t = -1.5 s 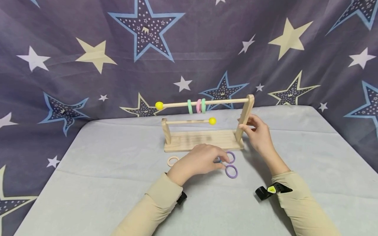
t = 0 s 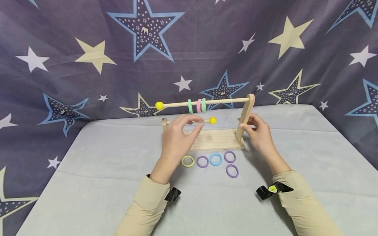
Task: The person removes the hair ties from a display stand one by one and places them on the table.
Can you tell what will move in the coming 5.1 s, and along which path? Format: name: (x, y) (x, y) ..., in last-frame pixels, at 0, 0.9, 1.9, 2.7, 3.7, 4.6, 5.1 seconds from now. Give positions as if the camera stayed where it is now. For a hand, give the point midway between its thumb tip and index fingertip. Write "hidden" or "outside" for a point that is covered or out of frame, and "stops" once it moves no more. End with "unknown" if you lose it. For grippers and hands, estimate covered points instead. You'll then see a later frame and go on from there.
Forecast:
green hair tie: (190, 106) (190, 106) (191, 107) (185, 106) (174, 107) (163, 108) (158, 107)
left hand: (198, 121) (187, 115) (189, 114) (181, 112) (169, 114) (159, 114) (155, 113)

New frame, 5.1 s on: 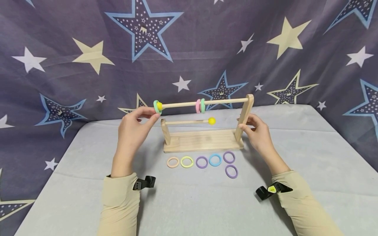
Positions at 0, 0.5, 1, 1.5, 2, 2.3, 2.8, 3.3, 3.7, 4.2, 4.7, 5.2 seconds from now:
green hair tie: (157, 108) (153, 108) (152, 109) (160, 109) (179, 114) (189, 120) (202, 130) (211, 139) (216, 145) (222, 153) (224, 162) (221, 170)
left hand: (154, 113) (151, 114) (150, 115) (157, 116) (174, 121) (183, 126) (195, 136) (205, 145) (209, 150) (215, 158) (215, 167) (212, 171)

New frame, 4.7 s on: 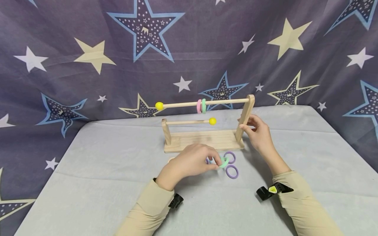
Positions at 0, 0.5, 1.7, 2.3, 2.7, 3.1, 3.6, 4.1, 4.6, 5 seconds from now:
green hair tie: (224, 163) (221, 170) (220, 173) stops
left hand: (216, 167) (213, 171) (211, 170) (212, 152) (209, 141) (201, 128) (190, 118) (188, 115) (194, 111) (197, 112)

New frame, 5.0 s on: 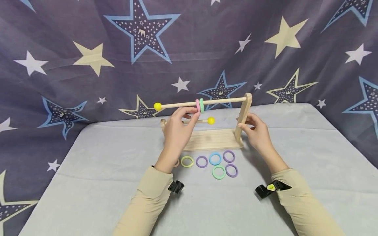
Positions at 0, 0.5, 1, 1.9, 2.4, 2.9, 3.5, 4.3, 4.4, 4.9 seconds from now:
pink hair tie: (198, 106) (198, 106) (195, 107) (186, 108) (179, 108) (170, 109) (163, 109) (158, 108) (158, 108) (153, 107)
left hand: (195, 112) (194, 112) (191, 111) (180, 113) (173, 112) (163, 111) (156, 112) (149, 111) stops

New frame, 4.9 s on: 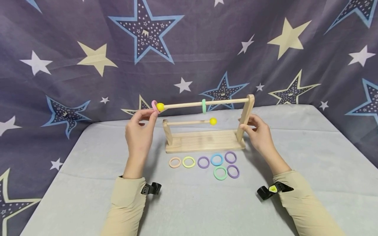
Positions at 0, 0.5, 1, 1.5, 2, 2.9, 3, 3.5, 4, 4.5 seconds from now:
pink hair tie: (156, 107) (153, 110) (163, 118) (178, 130) (186, 137) (200, 147) (203, 149) (207, 163) (206, 172) (205, 172)
left hand: (152, 111) (150, 115) (160, 123) (175, 135) (182, 142) (197, 152) (199, 155) (202, 167) (201, 175) (200, 174)

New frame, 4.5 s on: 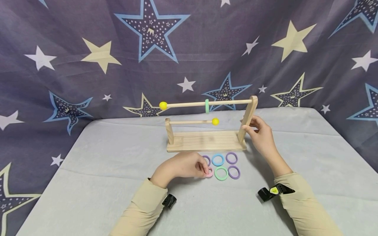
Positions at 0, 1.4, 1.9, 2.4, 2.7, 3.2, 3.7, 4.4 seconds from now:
left hand: (202, 174) (207, 141) (200, 129) (199, 119) (200, 115) (203, 111) (202, 110) (198, 111)

